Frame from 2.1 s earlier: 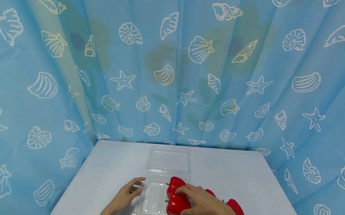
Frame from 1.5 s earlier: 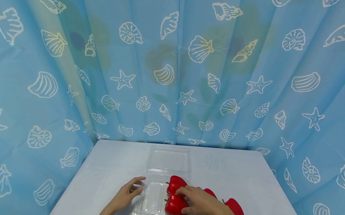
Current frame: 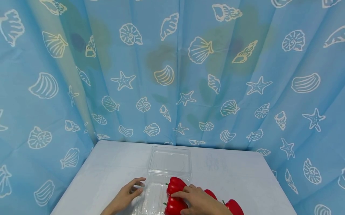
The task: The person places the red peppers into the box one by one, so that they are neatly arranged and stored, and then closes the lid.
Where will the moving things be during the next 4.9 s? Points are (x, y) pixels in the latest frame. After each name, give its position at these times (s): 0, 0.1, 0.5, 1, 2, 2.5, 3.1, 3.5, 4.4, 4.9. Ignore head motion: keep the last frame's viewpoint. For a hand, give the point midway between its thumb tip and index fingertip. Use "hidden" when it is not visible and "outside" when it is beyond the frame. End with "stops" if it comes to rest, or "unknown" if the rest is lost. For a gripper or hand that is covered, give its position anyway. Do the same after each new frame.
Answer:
red bell pepper: (209, 195) (209, 195) (209, 195) (209, 195) (209, 195) (209, 195) (208, 203) (207, 203) (205, 198) (205, 191)
right hand: (180, 203) (181, 203) (181, 204) (181, 202) (200, 192) (207, 194) (208, 198) (208, 199) (206, 194) (205, 187)

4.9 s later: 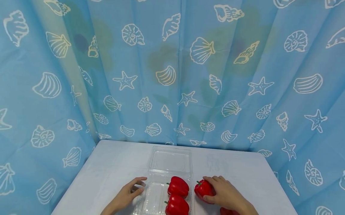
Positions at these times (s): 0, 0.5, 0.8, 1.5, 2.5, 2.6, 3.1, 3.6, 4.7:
red bell pepper: (205, 191) (204, 184) (202, 183) (198, 181) (188, 179) (188, 179) (181, 178) (176, 179) (162, 179)
right hand: (206, 187) (205, 181) (203, 180) (198, 177) (191, 176) (190, 176) (184, 176) (178, 176) (165, 177)

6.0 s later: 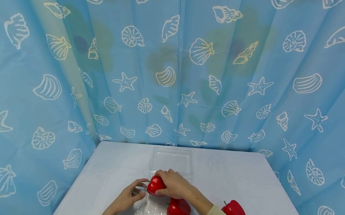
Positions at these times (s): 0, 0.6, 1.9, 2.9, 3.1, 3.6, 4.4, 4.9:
right hand: (159, 183) (159, 185) (164, 180) (201, 178) (210, 181) (223, 191) (229, 202) (227, 200)

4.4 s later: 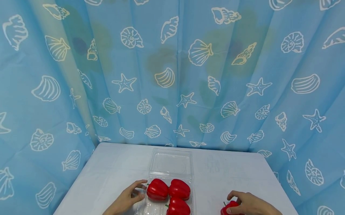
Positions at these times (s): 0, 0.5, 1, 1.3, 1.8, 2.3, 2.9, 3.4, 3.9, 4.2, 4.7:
red bell pepper: (232, 210) (230, 208) (224, 201) (216, 195) (197, 187) (179, 186) (168, 190) (161, 191) (156, 197) (156, 201) (156, 204)
right hand: (228, 203) (227, 201) (222, 192) (216, 185) (198, 178) (182, 178) (168, 182) (164, 185) (157, 190) (156, 196) (157, 200)

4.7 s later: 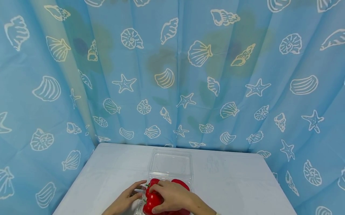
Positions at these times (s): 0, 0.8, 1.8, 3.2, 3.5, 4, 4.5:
clear plastic clamshell box: (169, 182) (169, 182) (169, 182) (170, 181) (169, 184) (169, 192) (168, 195)
right hand: (157, 200) (161, 202) (194, 164) (198, 163) (197, 168) (198, 176) (197, 183)

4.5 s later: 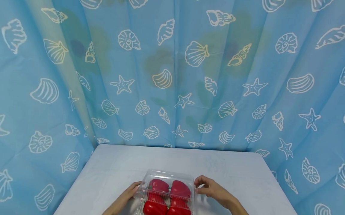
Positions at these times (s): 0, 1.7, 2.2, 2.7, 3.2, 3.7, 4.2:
left hand: (148, 179) (145, 200) unknown
right hand: (196, 183) (199, 197) (202, 211) stops

